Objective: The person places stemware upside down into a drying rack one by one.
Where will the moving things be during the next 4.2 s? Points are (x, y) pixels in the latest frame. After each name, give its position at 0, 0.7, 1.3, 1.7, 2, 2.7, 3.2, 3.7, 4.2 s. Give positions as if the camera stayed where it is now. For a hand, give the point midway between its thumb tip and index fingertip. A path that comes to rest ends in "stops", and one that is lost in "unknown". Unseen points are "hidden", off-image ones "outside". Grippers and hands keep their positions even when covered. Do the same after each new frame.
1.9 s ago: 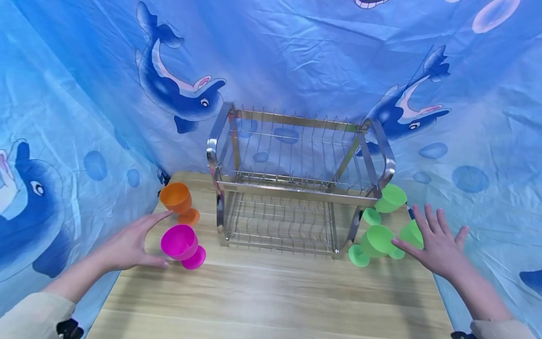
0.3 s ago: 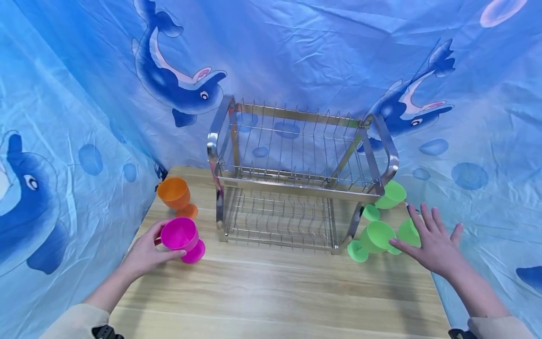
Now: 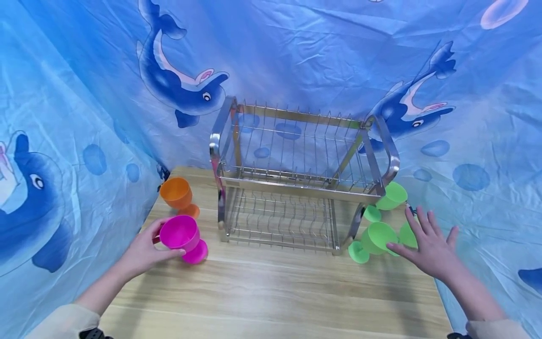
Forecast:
pink plastic goblet: (182, 235) (191, 237) (229, 241) (253, 237) (262, 234) (268, 229) (270, 227) (269, 229) (271, 233)
left hand: (172, 236) (182, 239) (219, 242) (244, 238) (253, 235) (259, 229) (260, 228) (259, 230) (250, 229)

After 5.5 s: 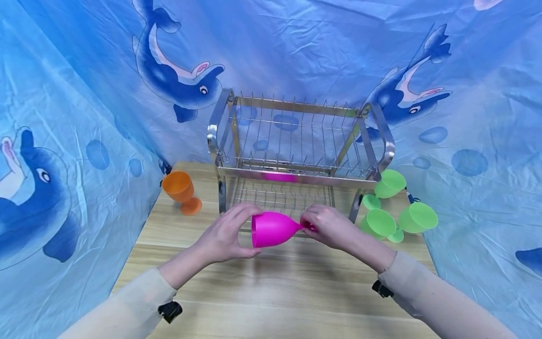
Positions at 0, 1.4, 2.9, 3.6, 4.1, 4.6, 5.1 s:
pink plastic goblet: (274, 230) (275, 231) (281, 230) (282, 229) (282, 233) (288, 231) (310, 186)
left hand: (257, 234) (258, 234) (263, 234) (263, 234) (263, 240) (261, 245) (251, 236)
right hand: (299, 231) (297, 232) (307, 224) (305, 216) (310, 217) (316, 203) (345, 158)

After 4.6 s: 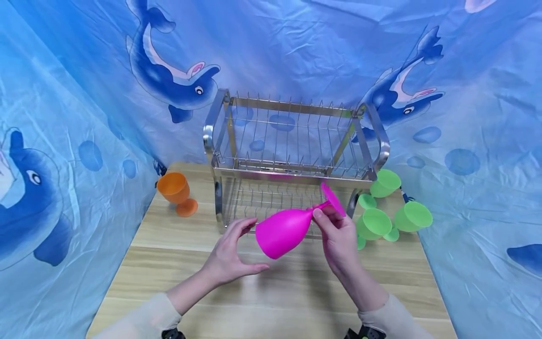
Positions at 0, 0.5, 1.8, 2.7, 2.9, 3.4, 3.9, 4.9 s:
pink plastic goblet: (285, 232) (307, 186) (343, 119) stops
left hand: (258, 245) (248, 237) (224, 223) (223, 222) (222, 222) (207, 219) (191, 210) (171, 181)
right hand: (313, 203) (341, 158) (351, 86) (355, 98) (360, 104) (373, 150) (368, 201) (344, 239)

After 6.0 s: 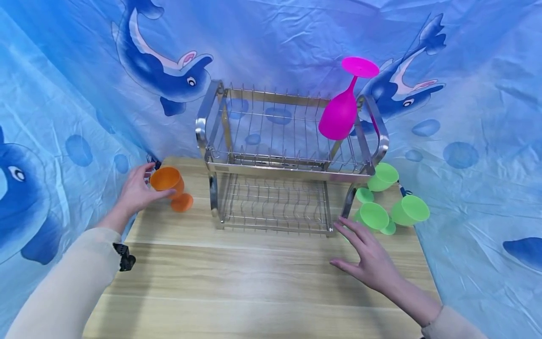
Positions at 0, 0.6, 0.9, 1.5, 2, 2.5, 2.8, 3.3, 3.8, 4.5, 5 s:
orange plastic goblet: (168, 181) (168, 181) (167, 181) (163, 179) (149, 179) (147, 185) (154, 191) (185, 202) (220, 210) (248, 211) (258, 212)
left hand: (155, 176) (153, 181) (156, 180) (153, 178) (140, 178) (137, 184) (147, 191) (183, 200) (219, 206) (243, 207) (251, 208)
right hand: (330, 244) (329, 245) (328, 246) (322, 246) (315, 244) (318, 242) (313, 241) (302, 240) (292, 235) (275, 237) (275, 236)

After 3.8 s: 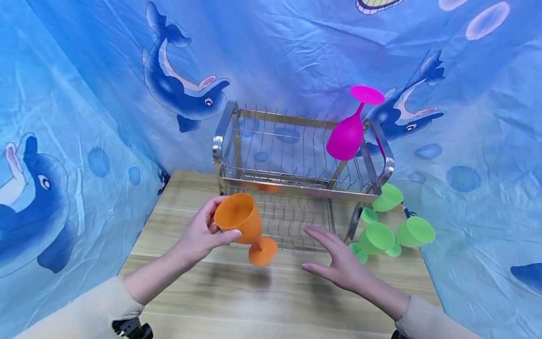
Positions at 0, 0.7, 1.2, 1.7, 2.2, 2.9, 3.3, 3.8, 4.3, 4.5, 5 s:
orange plastic goblet: (240, 218) (265, 221) (272, 222) (273, 223) (276, 235) (280, 238) (282, 241) (278, 240) (281, 238) (284, 241) (286, 242)
left hand: (232, 217) (255, 219) (262, 220) (263, 221) (257, 229) (269, 243) (268, 245) (264, 244) (266, 244) (269, 247) (273, 248)
right hand: (300, 249) (284, 250) (283, 249) (286, 250) (297, 250) (305, 249) (306, 249) (312, 245) (316, 261) (317, 252) (310, 235)

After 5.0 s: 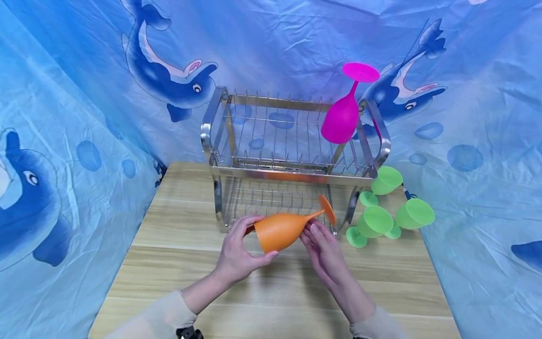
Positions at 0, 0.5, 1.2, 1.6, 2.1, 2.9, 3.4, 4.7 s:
orange plastic goblet: (280, 231) (280, 231) (280, 236) (284, 237) (295, 212) (302, 121) (296, 121) (301, 122)
left hand: (266, 238) (266, 237) (267, 246) (253, 247) (234, 244) (221, 237) (214, 234) (212, 235)
right hand: (305, 223) (307, 215) (308, 216) (312, 212) (329, 180) (318, 76) (300, 83) (304, 88)

